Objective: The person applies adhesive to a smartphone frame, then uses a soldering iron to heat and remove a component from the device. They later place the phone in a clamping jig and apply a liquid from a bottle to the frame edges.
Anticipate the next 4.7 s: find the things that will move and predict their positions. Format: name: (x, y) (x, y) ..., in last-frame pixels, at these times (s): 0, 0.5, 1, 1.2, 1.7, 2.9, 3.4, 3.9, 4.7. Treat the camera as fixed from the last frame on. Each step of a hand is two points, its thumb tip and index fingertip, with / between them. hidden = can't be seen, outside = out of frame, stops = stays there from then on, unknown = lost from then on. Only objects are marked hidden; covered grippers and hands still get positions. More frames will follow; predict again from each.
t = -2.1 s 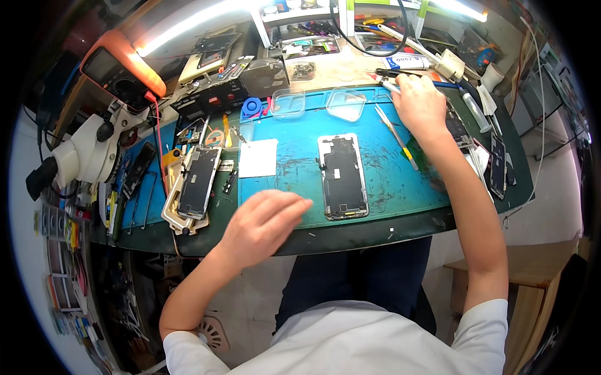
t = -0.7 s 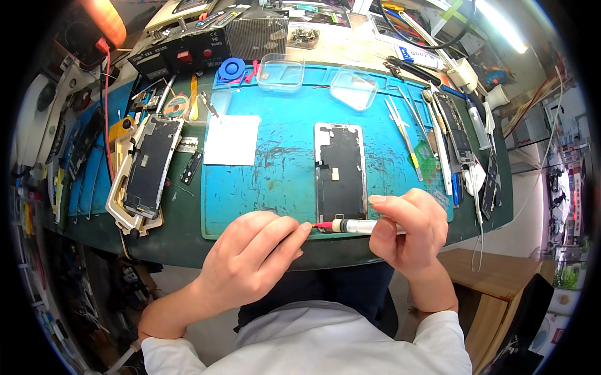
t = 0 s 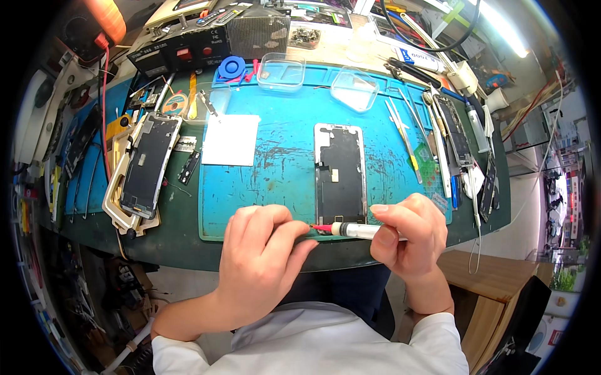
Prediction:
syringe with pink tip: (362, 231) (362, 232) (361, 233) (362, 233) (361, 234) (421, 153) (402, 114) stops
left hand: (304, 245)/(300, 229) (301, 235)/(301, 229) (300, 235)/(301, 227) (299, 235)/(302, 228) (301, 234)/(302, 228) (299, 230)/(300, 222) unknown
right hand: (380, 213)/(379, 202) (380, 214)/(376, 207) (382, 217)/(372, 209) (382, 217)/(371, 210) (378, 218)/(369, 209) (424, 174)/(439, 155) (411, 129)/(418, 126) (418, 131)/(421, 130) (424, 134)/(429, 135)

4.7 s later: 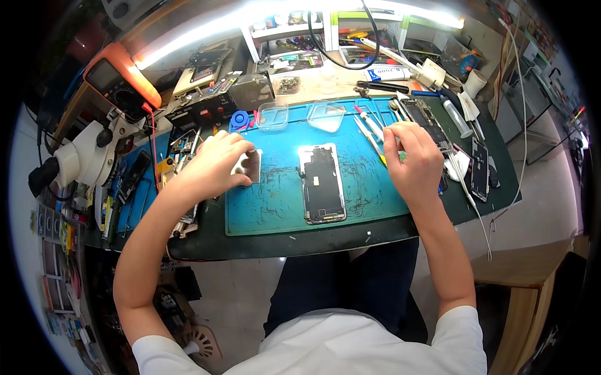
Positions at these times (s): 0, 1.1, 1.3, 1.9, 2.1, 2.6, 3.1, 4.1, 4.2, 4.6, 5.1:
shiny square metal plate: (246, 167) (246, 167) (246, 167) (246, 167) (246, 167) (246, 167) (246, 167) (241, 179) (241, 183) (245, 207) (244, 206)
left hand: (244, 185)/(250, 152) (221, 146)/(224, 139) (228, 159)/(224, 153) (252, 145)/(249, 140) (251, 138)/(246, 136) (244, 148)/(244, 144) (243, 145)/(242, 143) (245, 200)/(238, 166) (246, 201)/(237, 168) (244, 226)/(249, 187) (226, 222)/(243, 198)
right hand: (387, 135)/(391, 135) (427, 157)/(429, 156) (418, 164)/(421, 163) (410, 168)/(412, 165) (410, 167)/(413, 166) (409, 167)/(413, 166) (409, 168)/(412, 167) (408, 169)/(410, 168) (409, 169)/(411, 168) (359, 216)/(356, 205) (409, 171)/(411, 160)

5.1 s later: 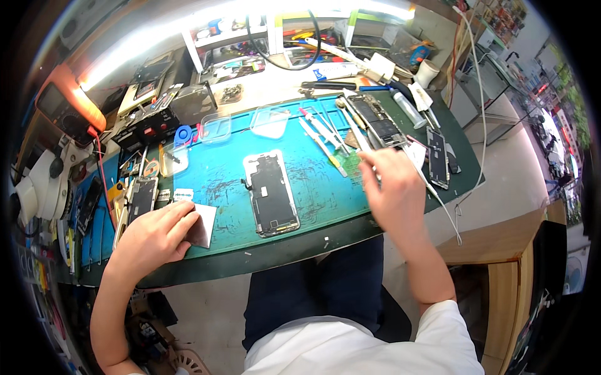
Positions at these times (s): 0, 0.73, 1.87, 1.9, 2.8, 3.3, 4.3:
shiny square metal plate: (196, 224) (224, 153) (228, 159) stops
left hand: (182, 242)/(194, 216) (211, 173)/(214, 150) (234, 243)/(239, 213) (235, 243)/(241, 213) (247, 265)/(246, 242) (251, 265)/(249, 240) (230, 245)/(227, 223)
right hand: (363, 169)/(364, 157) (342, 140)/(344, 142) (303, 210)/(287, 196) (307, 210)/(292, 196) (279, 259)/(269, 233) (281, 255)/(268, 234) (404, 186)/(396, 168)

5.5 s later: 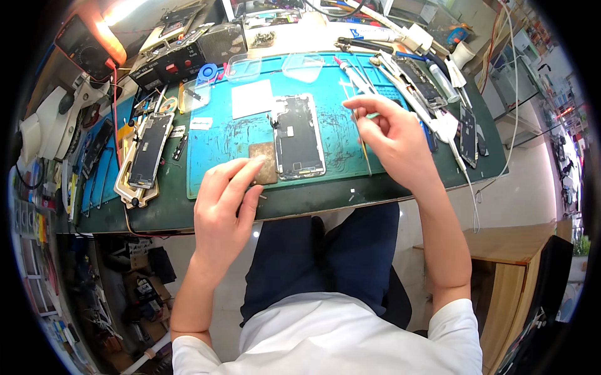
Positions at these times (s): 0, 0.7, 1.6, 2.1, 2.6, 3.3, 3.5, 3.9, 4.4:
metal tweezers with yellow band: (358, 129) (315, 221) (310, 221) (310, 220) (309, 220) (303, 219) (304, 221) (305, 222) (362, 156)
left hand: (255, 186)/(260, 161) (264, 194)/(271, 169) (258, 193)/(263, 172) (258, 193)/(266, 172) (258, 193)/(266, 170) (256, 205)/(264, 194) (270, 216)/(276, 201) (299, 220)/(290, 194) (301, 195)/(244, 147)
right hand: (366, 125)/(344, 107) (298, 215)/(299, 198) (295, 212)/(298, 196) (296, 212)/(299, 195) (295, 211)/(298, 193) (287, 216)/(292, 199) (285, 219)/(293, 199) (282, 230)/(295, 203) (328, 165)/(331, 132)

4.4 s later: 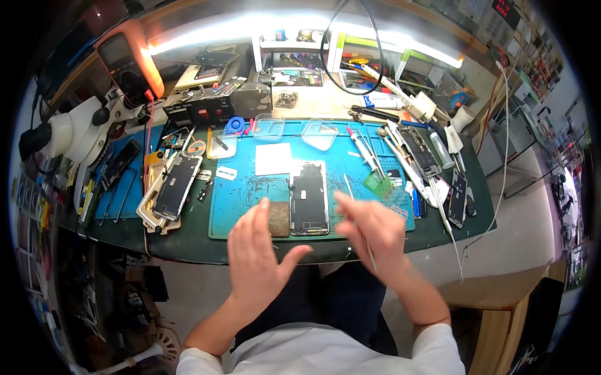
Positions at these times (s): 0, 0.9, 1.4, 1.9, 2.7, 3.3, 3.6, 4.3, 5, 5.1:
metal tweezers with yellow band: (361, 223) hidden hidden (219, 222) (231, 218) (230, 235) (243, 209) (248, 218) stops
black phone screen with silver frame: (309, 198) (321, 191) (313, 204) stops
yellow and blue soldering iron: hidden hidden hidden hidden hidden (407, 215) (414, 214) (419, 218) (427, 220) (427, 220)
left hand: (307, 247)/(265, 203) (308, 220)/(308, 163) (292, 243)/(294, 204) (242, 216)/(243, 205) (220, 222)/(246, 205) (216, 243)/(232, 230) (233, 218)/(244, 201) (244, 229)/(253, 204) stops
right hand: (332, 226)/(338, 200) (346, 167)/(347, 154) (314, 231)/(320, 220) (276, 63)/(280, 42) (509, 24)/(491, 7) (403, 255)/(416, 219) (410, 251)/(423, 216) (417, 251)/(430, 216) (425, 255)/(439, 221) (425, 255)/(440, 219)

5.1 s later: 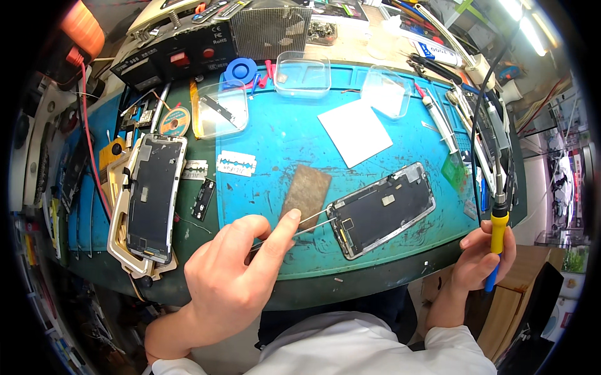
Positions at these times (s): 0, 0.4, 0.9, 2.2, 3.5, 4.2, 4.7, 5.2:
metal tweezers with yellow band: (286, 232) (286, 232) (282, 231) (277, 218) stops
yellow and blue soldering iron: (499, 225) (497, 225) (495, 227) (436, 186) (418, 167) stops
left hand: (276, 244)/(291, 214) (278, 245)/(291, 214) (276, 240)/(290, 211) (266, 225)/(283, 205) stops
right hand: (494, 268)/(509, 224) (490, 267)/(507, 224) (489, 269)/(504, 228) (462, 190)/(431, 174) (428, 152)/(412, 158) (427, 151)/(409, 157) unknown

